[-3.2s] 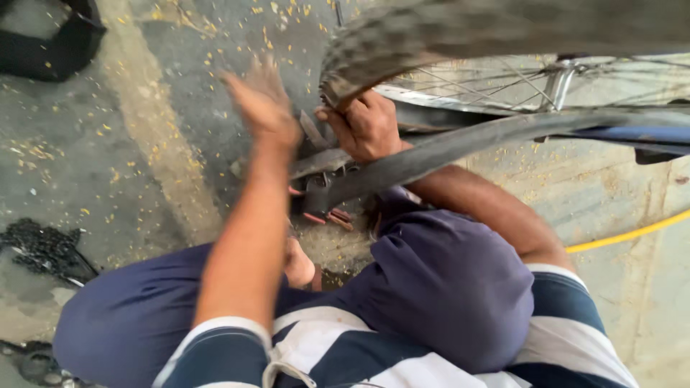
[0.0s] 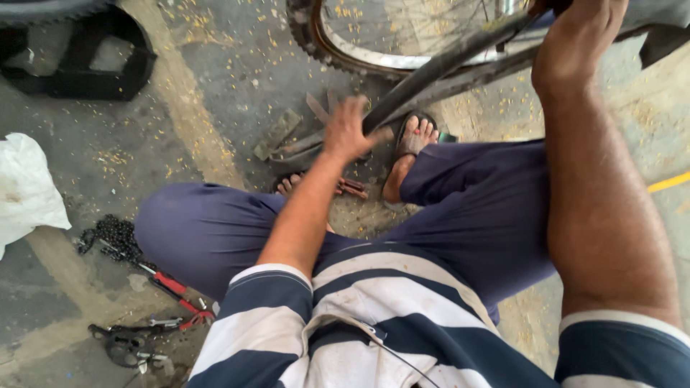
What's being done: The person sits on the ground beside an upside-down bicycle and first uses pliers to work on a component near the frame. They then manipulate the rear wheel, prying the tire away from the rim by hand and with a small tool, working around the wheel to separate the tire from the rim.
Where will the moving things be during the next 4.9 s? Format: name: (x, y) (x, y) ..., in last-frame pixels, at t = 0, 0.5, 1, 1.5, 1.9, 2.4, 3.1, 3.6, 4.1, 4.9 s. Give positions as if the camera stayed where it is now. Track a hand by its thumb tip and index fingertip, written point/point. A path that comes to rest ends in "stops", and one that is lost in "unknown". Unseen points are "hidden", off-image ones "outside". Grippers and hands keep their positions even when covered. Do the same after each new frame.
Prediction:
grey rubber inner tube: (464, 56) (419, 31) (423, 54) (427, 72) (485, 105) (377, 102) (356, 97) (358, 97) (356, 95) (351, 99)
flat greenish sanding block: (277, 134) (282, 127) (287, 121) (242, 78) (353, 153) (529, 169) (495, 163) (496, 163) (496, 163) hidden
small round tub of repair supplies: hidden hidden hidden hidden (514, 165) (514, 165) (514, 165) (514, 165) (514, 165) (603, 104)
left hand: (392, 131)/(364, 94) (333, 82)/(304, 65) (284, 119)/(270, 101) (256, 77)/(224, 75) (367, 211)/(322, 131) (327, 158)/(319, 140) (326, 159)/(320, 142) (326, 161)/(322, 147) (331, 162)/(325, 147) (311, 129)/(300, 117)
right hand: outside outside (595, 2)/outside (495, 19)/(534, 16) (378, 213)/(414, 146) (512, 169)/(526, 160) (506, 151)/(516, 149) (442, 184)/(452, 175) (442, 193)/(450, 194) (530, 160)/(539, 157)

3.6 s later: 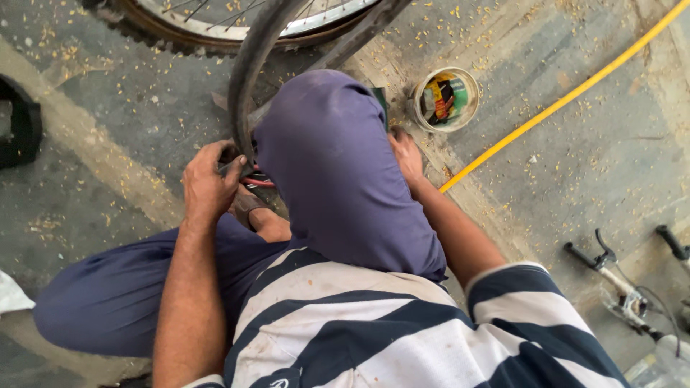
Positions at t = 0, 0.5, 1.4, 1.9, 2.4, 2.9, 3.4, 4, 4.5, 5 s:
grey rubber inner tube: (244, 81) (243, 80) (218, 87) (218, 87) (218, 87) (218, 87) (171, 77) outside outside outside
small round tub of repair supplies: (445, 99) (445, 99) (504, 5) outside (268, 137) (94, 268) (88, 290) stops
dark green sheet: (381, 102) hidden hidden hidden hidden (117, 233) hidden hidden hidden hidden
left hand: (242, 159)/(232, 146) (249, 159)/(238, 145) (193, 134)/(178, 123) (299, 19)/outside unknown
right hand: (383, 143)/(390, 130) (388, 151)/(396, 149) (465, 89)/(474, 83) outside (91, 60)/(98, 43) (271, 134)/(277, 108) (223, 52)/(212, 21) (349, 12)/outside outside outside

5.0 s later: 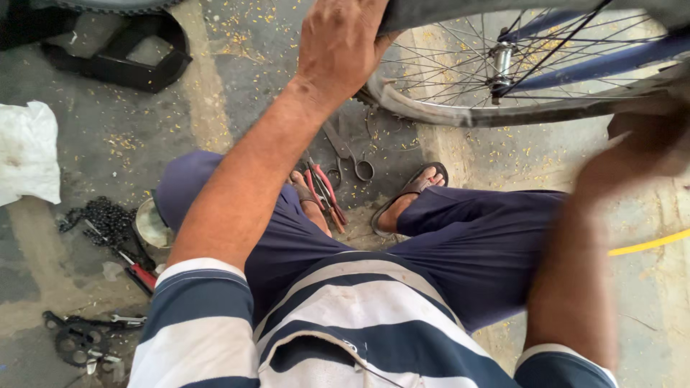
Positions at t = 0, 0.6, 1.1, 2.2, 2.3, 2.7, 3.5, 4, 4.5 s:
grey rubber inner tube: (464, 9) (479, 11) (491, 27) (485, 47) (487, 46) (488, 54) stops
left hand: (400, 30)/outside (368, 38)/(356, 19) (355, 74)/(327, 57) (349, 87)/(325, 62) (344, 79)/(323, 64) (345, 83)/(323, 65) (347, 87)/(326, 63) (349, 87)/(329, 65) (347, 77)/(325, 65)
right hand: (610, 112)/(634, 90) (386, 84)/(384, 81) (399, 65)/(397, 64) (366, 70)/(351, 67) (368, 80)/(353, 67) (357, 125)/(349, 88) (362, 131)/(353, 94) (351, 85)/(356, 76) (355, 87)/(361, 71)

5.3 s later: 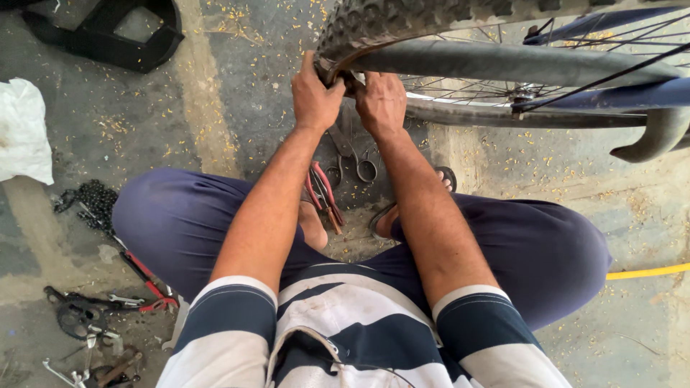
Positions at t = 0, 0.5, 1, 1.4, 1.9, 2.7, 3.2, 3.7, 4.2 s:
grey rubber inner tube: (507, 61) (501, 63) (494, 64) (512, 60) (414, 125) stops
bicycle wheel with knobby tire: (517, 67) (516, 75) (514, 84) (519, 76) (350, 63) (332, 65) (349, 74) (358, 71) (349, 76)

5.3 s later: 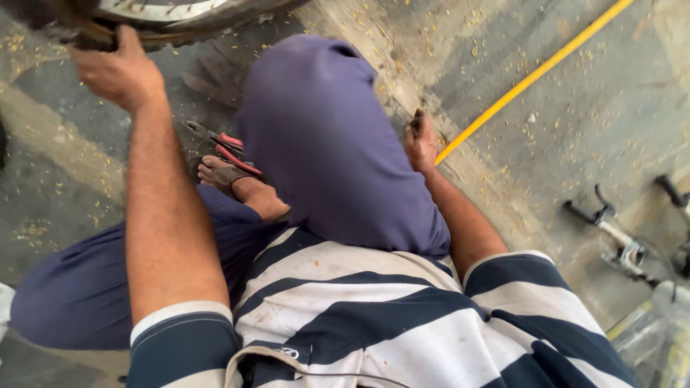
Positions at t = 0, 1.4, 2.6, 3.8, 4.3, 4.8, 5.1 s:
grey rubber inner tube: (232, 11) outside outside outside outside outside outside
bicycle wheel with knobby tire: (151, 13) outside outside outside outside outside outside
left hand: (118, 17)/(69, 29) (161, 11)/outside (165, 13)/outside outside outside outside outside
right hand: (404, 123)/(413, 108) outside outside outside outside outside outside

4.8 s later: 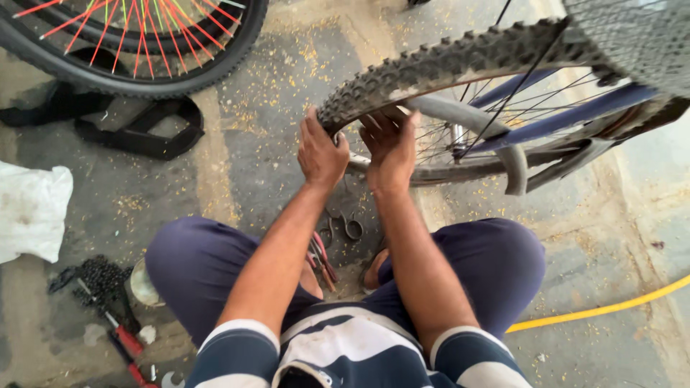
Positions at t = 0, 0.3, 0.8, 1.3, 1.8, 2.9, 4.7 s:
grey rubber inner tube: (464, 114) (477, 111) (497, 108) (482, 110) (486, 108) (520, 155) (516, 157)
bicycle wheel with knobby tire: (469, 113) (472, 114) (479, 110) (466, 115) (448, 120) stops
left hand: (340, 132)/(313, 101) (392, 89)/(393, 49) (380, 89)/(382, 55) (371, 106)/(379, 54) (314, 135)/(305, 116) (381, 100)/(349, 72) (333, 143)/(300, 134)
right hand: (420, 119)/(391, 109) (442, 99)/(437, 103) (450, 117)/(430, 90) (334, 139)/(324, 126) (476, 127)/(476, 130) (498, 128)/(489, 127) (471, 180)/(478, 185)

